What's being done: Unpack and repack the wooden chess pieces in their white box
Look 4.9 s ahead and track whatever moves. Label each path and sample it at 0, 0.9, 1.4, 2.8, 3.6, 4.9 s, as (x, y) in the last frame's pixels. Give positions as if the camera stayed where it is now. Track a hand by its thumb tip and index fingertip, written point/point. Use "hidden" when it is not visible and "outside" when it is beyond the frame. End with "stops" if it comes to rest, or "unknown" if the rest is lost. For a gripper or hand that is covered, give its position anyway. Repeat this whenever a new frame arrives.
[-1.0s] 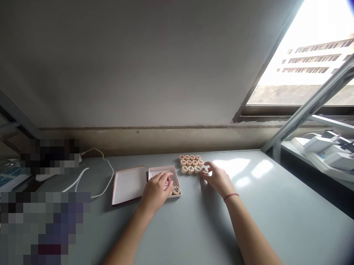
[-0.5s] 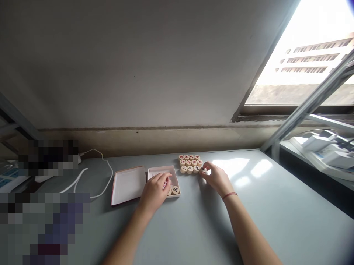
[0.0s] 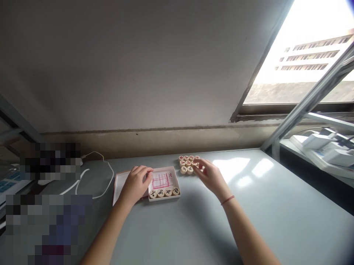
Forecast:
round wooden chess piece, black character: (153, 194) (155, 191) (180, 175) (168, 190) (186, 176) (185, 177)
left hand: (150, 172)/(154, 172) (156, 191)/(156, 192) (163, 184)/(162, 184) (165, 186)/(164, 182) (167, 199)/(164, 186) (167, 201)/(166, 190)
right hand: (193, 166)/(192, 164) (173, 177)/(171, 178) (180, 180)/(176, 173) (168, 190)/(164, 185) (185, 177)/(187, 174) (196, 181)/(197, 180)

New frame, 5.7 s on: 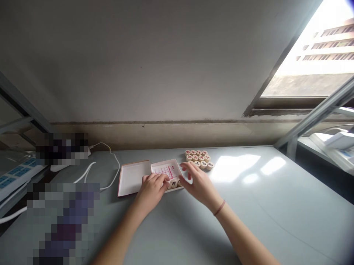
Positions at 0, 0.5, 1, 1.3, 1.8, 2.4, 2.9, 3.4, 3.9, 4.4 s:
round wooden chess piece, black character: (167, 182) (199, 168) stops
round wooden chess piece, black character: (174, 184) (174, 184) (174, 184) (174, 184) (175, 183) (209, 172) hidden hidden hidden (206, 172)
left hand: (169, 183)/(169, 184) (174, 186)/(174, 178) (173, 189)/(176, 178) (176, 186)/(175, 181) (172, 178)/(172, 179) (178, 186)/(176, 180) (174, 184)/(176, 186) (178, 183)/(175, 176) (171, 188)/(174, 189) (177, 183)/(177, 182)
right hand: (181, 176)/(179, 169) (198, 170)/(198, 171) (201, 173)/(200, 171) (197, 171)/(198, 169) (178, 187)/(173, 181) (209, 176)/(210, 176) (198, 169)/(201, 172) (187, 176)/(186, 175) (207, 173)/(206, 172) (184, 191)/(177, 179)

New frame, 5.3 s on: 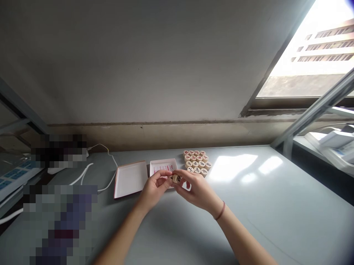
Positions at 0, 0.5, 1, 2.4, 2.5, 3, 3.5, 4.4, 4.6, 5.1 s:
folded plastic chessboard sheet: (164, 169) (164, 169) (164, 169) (160, 172) (159, 172) (179, 174) (208, 198) (210, 192) stops
round wooden chess piece, black character: (177, 178) (217, 172) hidden (212, 174) stops
left hand: (171, 178)/(171, 176) (173, 182)/(172, 174) (179, 187)/(180, 176) (159, 187)/(159, 189) (159, 188)/(158, 189) (159, 187)/(159, 190) (158, 187)/(159, 190) (169, 200)/(167, 204) (171, 200)/(169, 203) (168, 198)/(166, 205)
right hand: (174, 184)/(170, 177) (216, 175)/(218, 175) (187, 180)/(189, 179) (166, 171)/(163, 168) (166, 170)/(163, 167) (187, 169)/(182, 165) (211, 197)/(209, 192) (177, 195)/(179, 203) stops

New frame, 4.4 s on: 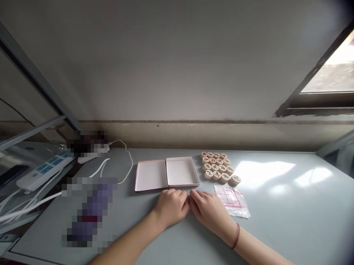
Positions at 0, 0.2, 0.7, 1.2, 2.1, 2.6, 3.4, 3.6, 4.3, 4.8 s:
folded plastic chessboard sheet: (232, 200) (232, 200) (232, 200) (232, 200) (232, 200) (232, 200) (232, 200) (232, 200) (223, 200) (220, 195)
left hand: (184, 201)/(182, 204) (187, 201)/(184, 203) (184, 199)/(182, 205) (183, 199)/(183, 206) (183, 199)/(183, 206) (183, 198)/(183, 205) (184, 199)/(183, 205) (184, 199)/(183, 205) (184, 190)/(187, 181) (173, 193)/(184, 194)
right hand: (193, 197)/(196, 205) (195, 196)/(197, 204) (193, 198)/(199, 207) (194, 199)/(199, 208) (193, 199)/(198, 208) (194, 199)/(198, 208) (193, 199)/(198, 208) (194, 199)/(199, 208) (224, 206)/(223, 204) (227, 201)/(225, 205)

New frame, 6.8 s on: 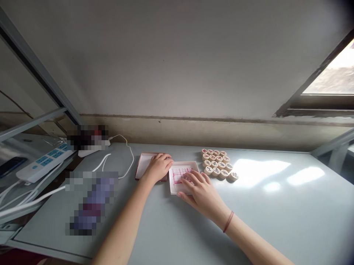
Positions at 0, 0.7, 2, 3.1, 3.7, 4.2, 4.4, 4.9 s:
white box tray: (185, 178) (187, 181) (189, 186) stops
folded plastic chessboard sheet: (181, 177) (188, 186) stops
round wooden chess piece, red character: (205, 151) (205, 151) (184, 159) (174, 164) (177, 171) (175, 171) hidden hidden
left hand: (171, 162)/(174, 164) (166, 163)/(172, 158) (182, 167)/(184, 159) (177, 164)/(177, 166) (178, 173)/(181, 171) (171, 171)/(176, 171) (172, 170)/(177, 170) (181, 172)/(179, 166)
right hand: (180, 191)/(181, 183) (186, 177)/(188, 169) (182, 158)/(183, 156) (187, 149)/(187, 148) (185, 159)/(184, 157) (180, 172)/(178, 171) (180, 171)/(180, 172) (202, 148)/(203, 147)

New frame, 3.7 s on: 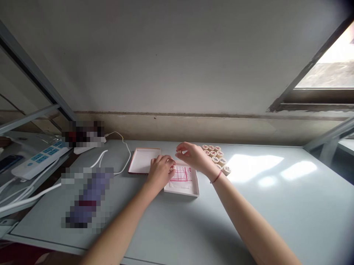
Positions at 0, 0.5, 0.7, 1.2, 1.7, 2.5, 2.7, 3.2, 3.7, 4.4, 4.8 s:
round wooden chess piece, red character: (205, 147) (205, 147) (205, 147) hidden hidden (198, 142) (179, 155) (173, 159) (178, 170) (175, 167) (176, 167)
left hand: (172, 168)/(175, 166) (165, 166)/(171, 166) (167, 166)/(171, 165) (175, 167)/(174, 161) (171, 167)/(174, 164) (176, 166)/(175, 155) (180, 164)/(179, 152) (173, 161)/(177, 157) (179, 171)/(180, 173) (171, 171)/(177, 163) (176, 172)/(176, 166)
right hand: (178, 154)/(177, 152) (174, 167)/(173, 166) (174, 167)/(175, 167) (196, 144)/(198, 142) (201, 148)/(202, 145) (197, 146)/(197, 142) (179, 154)/(179, 149) (187, 151)/(188, 152) (189, 156)/(188, 151) (179, 169)/(178, 169) (196, 150)/(196, 150)

